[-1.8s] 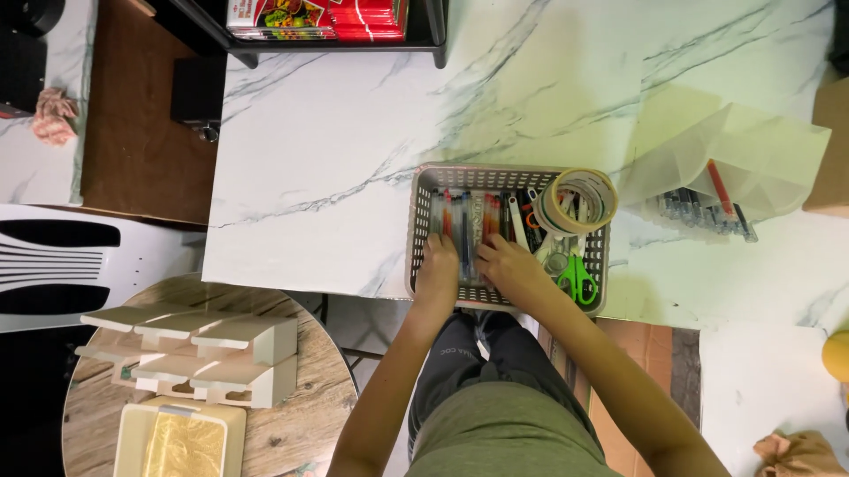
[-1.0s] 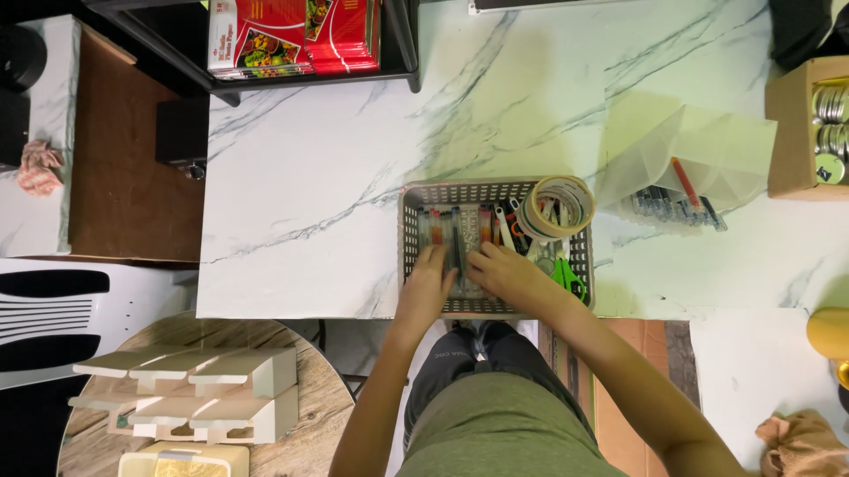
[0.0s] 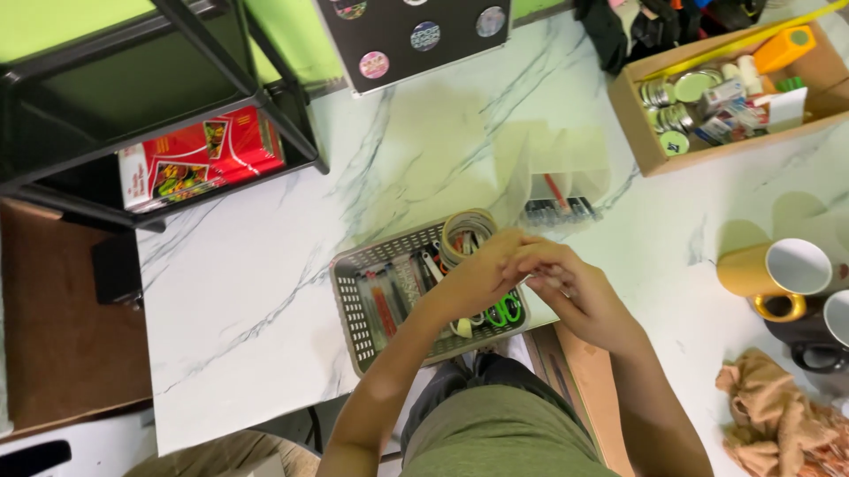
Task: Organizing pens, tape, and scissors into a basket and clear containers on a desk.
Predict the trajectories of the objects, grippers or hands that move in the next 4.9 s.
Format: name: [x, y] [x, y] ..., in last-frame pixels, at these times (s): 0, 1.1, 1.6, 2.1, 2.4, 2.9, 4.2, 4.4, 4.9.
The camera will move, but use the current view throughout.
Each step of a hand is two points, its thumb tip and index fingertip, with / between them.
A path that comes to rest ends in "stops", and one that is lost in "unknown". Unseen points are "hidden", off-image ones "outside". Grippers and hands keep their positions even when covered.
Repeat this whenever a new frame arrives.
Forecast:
bunch of red pens: [533, 272] [548, 188] stops
bunch of mostly dark pens: [387, 297] [387, 297] [387, 297] [381, 286] [388, 285] [387, 286] [415, 272] [436, 263] [510, 253]
left hand: [530, 274]/[542, 252] [455, 224]/[456, 207] [389, 298]/[370, 275] [394, 298]/[364, 286] [397, 297]/[376, 284] [392, 288]/[388, 280] [414, 267]/[421, 258] [435, 257]/[448, 248] [508, 255]/[518, 248]
right hand: [530, 286]/[522, 271] [528, 205]/[542, 175] [409, 313]/[397, 299] [394, 302]/[392, 277] [398, 308]/[398, 288] [394, 301]/[388, 290] [440, 281]/[438, 266] [452, 297]/[451, 270] [531, 276]/[528, 251]

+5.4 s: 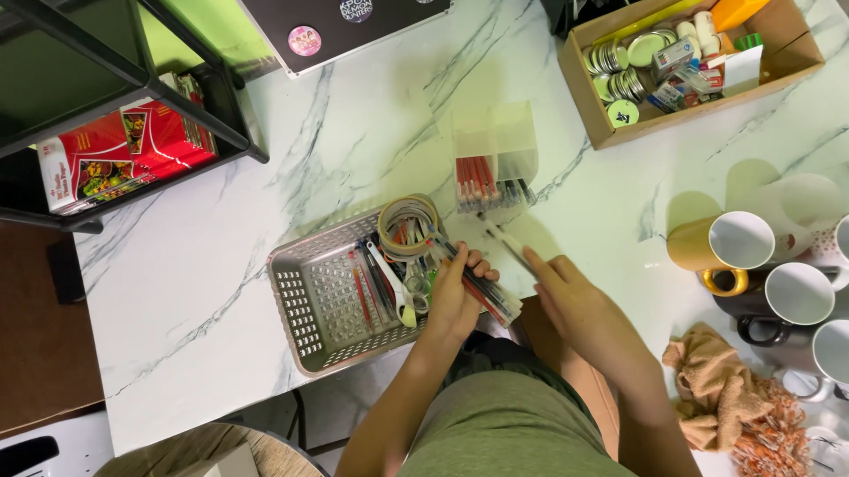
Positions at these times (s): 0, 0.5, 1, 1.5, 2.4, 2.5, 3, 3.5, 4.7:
bunch of mostly dark pens: [479, 282] [501, 278] [503, 277] [495, 279] [471, 274] [471, 274] [449, 272] stops
dark gel pen: [511, 248] [561, 242] [534, 233] [527, 213] hidden hidden hidden hidden hidden
dark gel pen: hidden hidden hidden hidden hidden hidden [513, 249] [490, 216] hidden
left hand: [462, 247]/[465, 250] [491, 248]/[497, 242] [500, 243]/[506, 223] [488, 247]/[499, 229] [467, 253]/[463, 225] [467, 252]/[464, 225] [435, 248]/[435, 226] [439, 249]/[441, 229] [428, 246]/[427, 237]
right hand: [537, 292]/[526, 248] [584, 286]/[555, 238] [547, 269]/[528, 221] [525, 243]/[533, 223] [505, 287]/[498, 270] [505, 285]/[498, 268] [539, 260]/[539, 246] [496, 238]/[494, 223] [505, 280]/[497, 267]

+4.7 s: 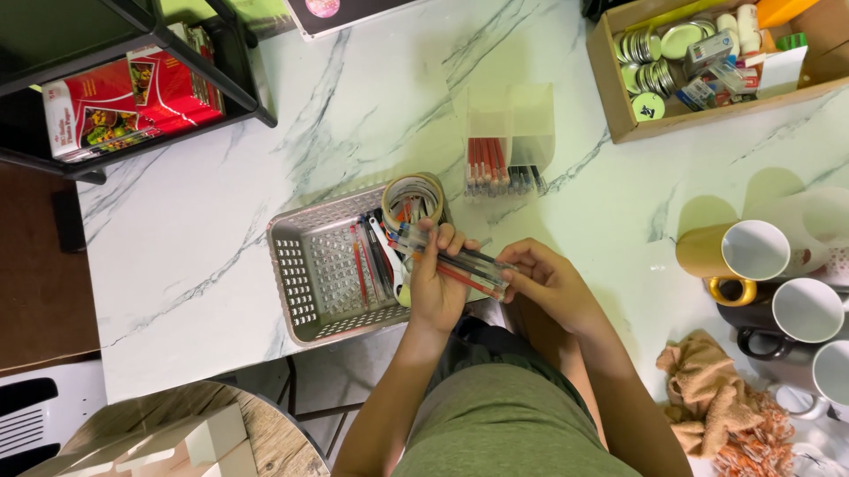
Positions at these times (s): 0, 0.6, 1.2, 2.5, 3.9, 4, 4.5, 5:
bunch of mostly dark pens: [455, 261] [461, 267] [469, 265] [461, 279] hidden hidden hidden hidden
pair of dark blue pens: hidden [512, 237] [484, 247] [470, 229] hidden hidden hidden hidden
dark gel pen: hidden hidden hidden hidden [517, 219] [493, 207] hidden hidden
single red pen: hidden hidden hidden hidden [455, 287] [454, 291] [437, 278] [498, 187]
left hand: [430, 234]/[430, 225] [437, 235]/[450, 216] [471, 235]/[486, 214] [458, 234]/[466, 208] [428, 236]/[440, 217] [425, 238]/[442, 223] [391, 234]/[422, 221] [419, 244]/[439, 235]
right hand: [506, 276]/[500, 261] [563, 259]/[565, 247] [512, 305]/[496, 280] [497, 274]/[485, 250] [540, 253]/[541, 243] [508, 240]/[508, 226] [478, 317]/[474, 294] [517, 212]/[518, 202]

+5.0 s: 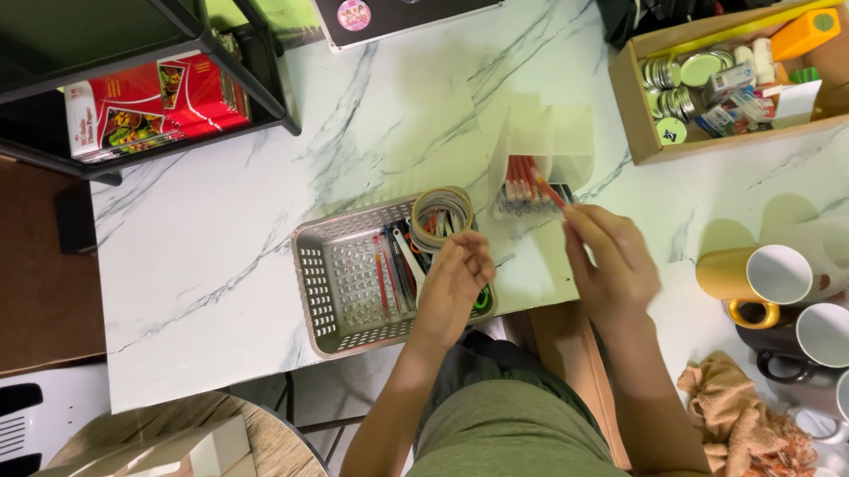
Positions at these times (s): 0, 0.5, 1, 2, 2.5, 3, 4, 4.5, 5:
bunch of clear and colored pens: [389, 273] [389, 273] [376, 250] [375, 241] [362, 246] [361, 253] [385, 296] [360, 280] [414, 282]
black tweezers: hidden hidden hidden hidden hidden hidden [435, 214] [398, 250] [362, 263]
white scissors: [411, 264] [411, 264] [397, 249] [409, 245] [412, 245] [405, 265] stops
left hand: [458, 248]/[478, 240] [358, 253]/[360, 244] [393, 263]/[351, 228] [389, 261]/[348, 219] [362, 273]/[344, 252] [365, 257]/[354, 245] [395, 279]/[402, 273] [348, 264]/[357, 252] [416, 267]/[420, 252]
right hand: [568, 219]/[574, 209] [450, 259]/[432, 243] [393, 297]/[389, 289] [391, 283]/[393, 269] [395, 285]/[397, 275] [364, 293]/[348, 273] [429, 208]/[427, 201] [411, 301]/[383, 286] [466, 279]/[453, 265]

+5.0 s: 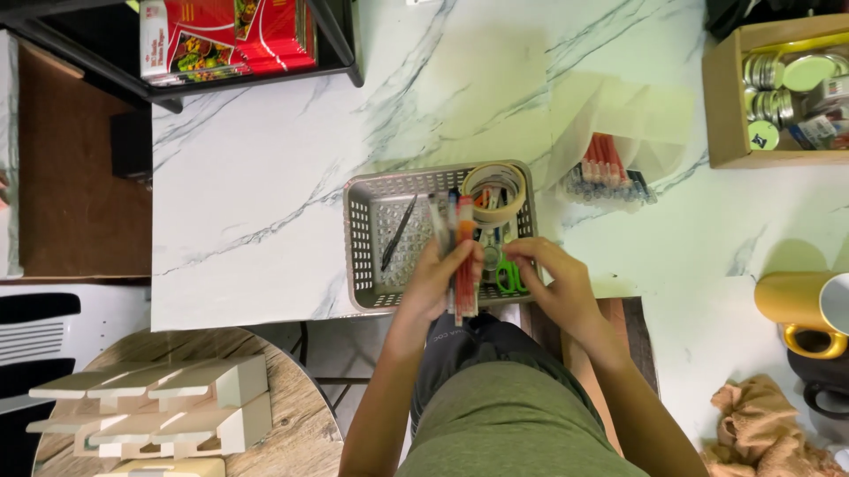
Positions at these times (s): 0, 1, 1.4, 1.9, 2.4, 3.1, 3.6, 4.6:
bunch of clear and colored pens: [458, 258] [636, 275] [654, 272] [622, 256] [619, 270] [600, 261] [594, 256] [584, 255]
few red pens with orange grips: hidden hidden hidden [652, 227] [681, 210] [684, 174] [680, 167] [680, 167]
blue gel pen: hidden hidden hidden hidden [649, 232] [617, 242] [613, 230] [626, 216]
left hand: [467, 243]/[472, 230] [646, 270]/[658, 272] [668, 276]/[684, 282] [640, 259]/[654, 251] [644, 265]/[659, 253] [621, 249]/[640, 241] [612, 241]/[636, 233] [598, 223]/[614, 200]
right hand: [518, 264]/[509, 247] [682, 227]/[651, 232] [703, 209]/[680, 228] [654, 218]/[634, 229] [682, 181]/[677, 208] [717, 184]/[656, 183] [703, 206]/[674, 212] [676, 246]/[666, 241]

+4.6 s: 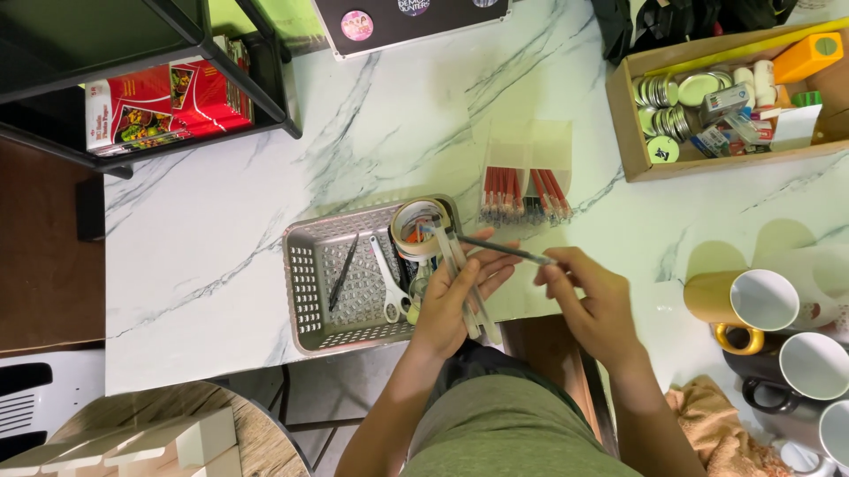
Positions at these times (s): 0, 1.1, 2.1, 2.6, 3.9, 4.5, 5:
bunch of clear and colored pens: [467, 289] [472, 285] [506, 290] [506, 280] [506, 260] hidden hidden
blue gel pen: [499, 248] [541, 224] hidden hidden hidden hidden hidden
roll of masking tape: [421, 227] [421, 227] [421, 227] [421, 227] [421, 227] [421, 227] [367, 239]
left hand: [472, 258]/[490, 233] [471, 266]/[496, 253] [510, 274]/[520, 290] [505, 238]/[514, 257] [497, 232]/[516, 254] [467, 259]/[472, 249] [379, 265]/[369, 255]
right hand: [544, 272]/[538, 267] [546, 254]/[547, 235] [510, 309]/[509, 332] [511, 266]/[500, 289] [512, 251]/[500, 265] [506, 261]/[482, 270] [437, 290]/[432, 278]

